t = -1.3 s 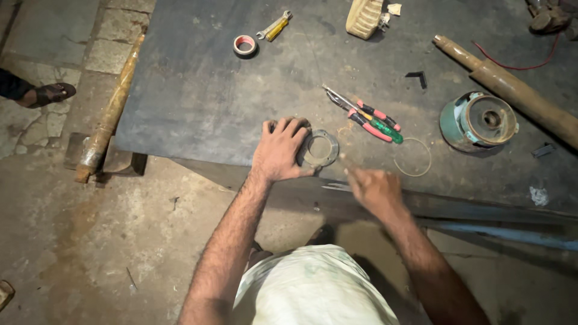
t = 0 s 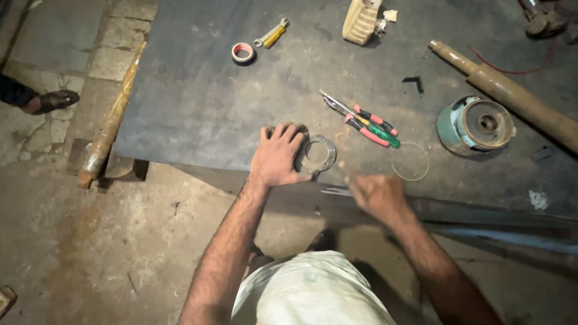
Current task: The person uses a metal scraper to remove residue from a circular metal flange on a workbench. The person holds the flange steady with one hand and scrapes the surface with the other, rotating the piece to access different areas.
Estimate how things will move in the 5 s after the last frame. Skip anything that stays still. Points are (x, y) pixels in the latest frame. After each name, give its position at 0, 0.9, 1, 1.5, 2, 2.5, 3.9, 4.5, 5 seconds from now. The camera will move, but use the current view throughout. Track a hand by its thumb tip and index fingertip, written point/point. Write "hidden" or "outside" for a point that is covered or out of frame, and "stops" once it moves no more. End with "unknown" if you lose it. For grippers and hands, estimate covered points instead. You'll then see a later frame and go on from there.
left hand: (310, 179)/(304, 135) (311, 184)/(312, 135) (317, 178)/(311, 132) (316, 180)/(310, 132) (315, 180)/(311, 132) (315, 180)/(312, 132) (324, 181)/(311, 130) (317, 174)/(307, 132) (316, 174)/(307, 132)
right hand: (351, 181)/(343, 163) (350, 184)/(343, 165) (349, 183)/(344, 164) (347, 183)/(341, 165) (346, 179)/(351, 177) (351, 184)/(345, 165) (353, 174)/(348, 154) (348, 183)/(343, 165) (354, 183)/(355, 175)

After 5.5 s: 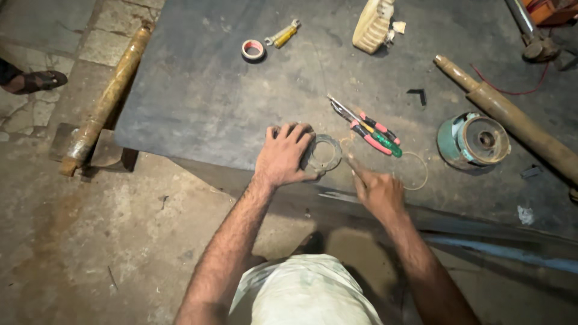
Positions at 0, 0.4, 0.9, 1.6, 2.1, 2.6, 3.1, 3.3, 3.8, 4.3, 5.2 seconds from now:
thin metal scraper blade: (355, 172) (354, 173) (351, 181) (343, 187) (350, 190) (348, 189) (347, 189) (351, 182) (353, 171) (344, 189) (339, 188)
right hand: (353, 185)/(351, 170) (354, 184)/(350, 165) (353, 181)/(347, 159) (344, 186)/(347, 181) (349, 192)/(346, 175) (351, 189)/(346, 168) (349, 187)/(347, 169) (349, 192)/(348, 172) (352, 182)/(350, 161) (347, 190)/(344, 170) (343, 185)/(343, 170)

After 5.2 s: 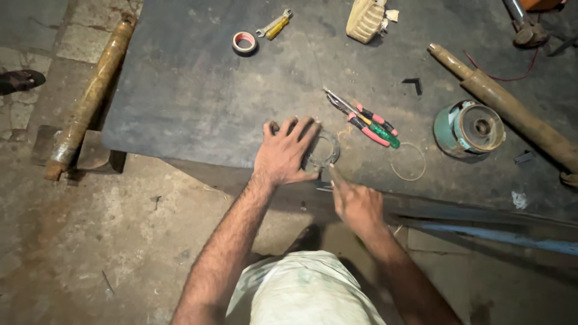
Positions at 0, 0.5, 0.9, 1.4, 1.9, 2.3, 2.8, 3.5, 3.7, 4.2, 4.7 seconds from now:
thin metal scraper blade: (335, 182) (347, 180) (340, 185) (344, 177) (347, 166) (339, 181) (346, 165) (344, 167) (342, 173) (345, 169) (343, 178)
left hand: (314, 177)/(314, 123) (315, 178)/(311, 128) (314, 176)/(312, 125) (314, 179)/(316, 127) (321, 173)/(302, 129) (320, 173)/(303, 127) (321, 173)/(304, 127) (313, 173)/(304, 129) (315, 172)/(303, 128) (312, 176)/(315, 127) (319, 175)/(308, 131)
right hand: (339, 180)/(338, 165) (345, 185)/(345, 176) (344, 185)/(340, 163) (347, 179)/(348, 175) (344, 180)/(345, 170) (343, 180)/(341, 166) (344, 177)/(341, 157) (341, 182)/(340, 173) (341, 178)/(339, 167) (346, 172)/(345, 154) (342, 187)/(342, 171)

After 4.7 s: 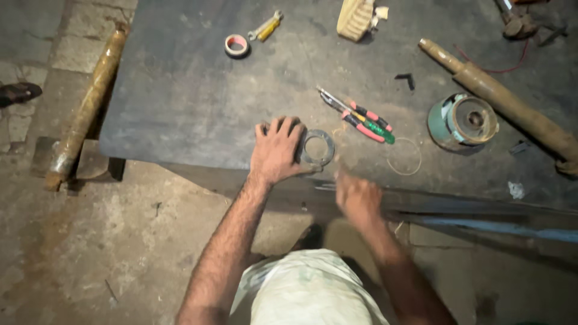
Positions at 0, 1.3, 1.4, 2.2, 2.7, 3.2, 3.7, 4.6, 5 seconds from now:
circular metal flange: (316, 148) (314, 146) (313, 141) (288, 130) (295, 139) (292, 138) (280, 143) (287, 150) (288, 150)
thin metal scraper blade: (339, 174) (355, 172) (362, 167) (371, 169) (349, 176) (348, 180) (323, 175) (310, 170) (314, 169)
left hand: (315, 172)/(302, 129) (310, 167)/(310, 149) (302, 155)/(308, 139) (283, 119)/(281, 119) (295, 139)/(297, 123) (301, 155)/(303, 129) (270, 145)/(280, 126) (280, 158)/(285, 141) (281, 160)/(288, 142)
right hand: (338, 183)/(337, 167) (351, 178)/(353, 173) (361, 176)/(364, 165) (371, 179)/(376, 161) (355, 190)/(354, 169) (353, 194)/(353, 171) (328, 185)/(329, 169) (310, 177)/(308, 162) (314, 181)/(314, 161)

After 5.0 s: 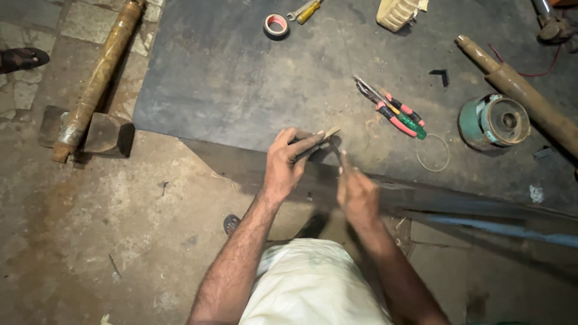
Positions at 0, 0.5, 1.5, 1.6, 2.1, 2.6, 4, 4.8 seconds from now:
circular metal flange: (320, 141) (320, 142) (318, 139) (328, 139) (337, 141) (337, 144) (340, 132) (338, 135)
thin metal scraper blade: (340, 162) (332, 165) (334, 169) (347, 165) (352, 175) (339, 167) (357, 162) (358, 162)
left hand: (311, 152)/(321, 133) (308, 153)/(318, 135) (299, 159)/(312, 132) (308, 149)/(315, 128) (318, 149)/(322, 137) (320, 153)/(323, 142) (321, 144)/(325, 126) (320, 149)/(323, 138)
right hand: (339, 174)/(341, 155) (333, 172)/(333, 160) (334, 174)/(337, 154) (344, 170)/(347, 148) (347, 179)/(352, 159) (344, 176)/(350, 155) (353, 168)/(355, 155) (355, 168)/(360, 148)

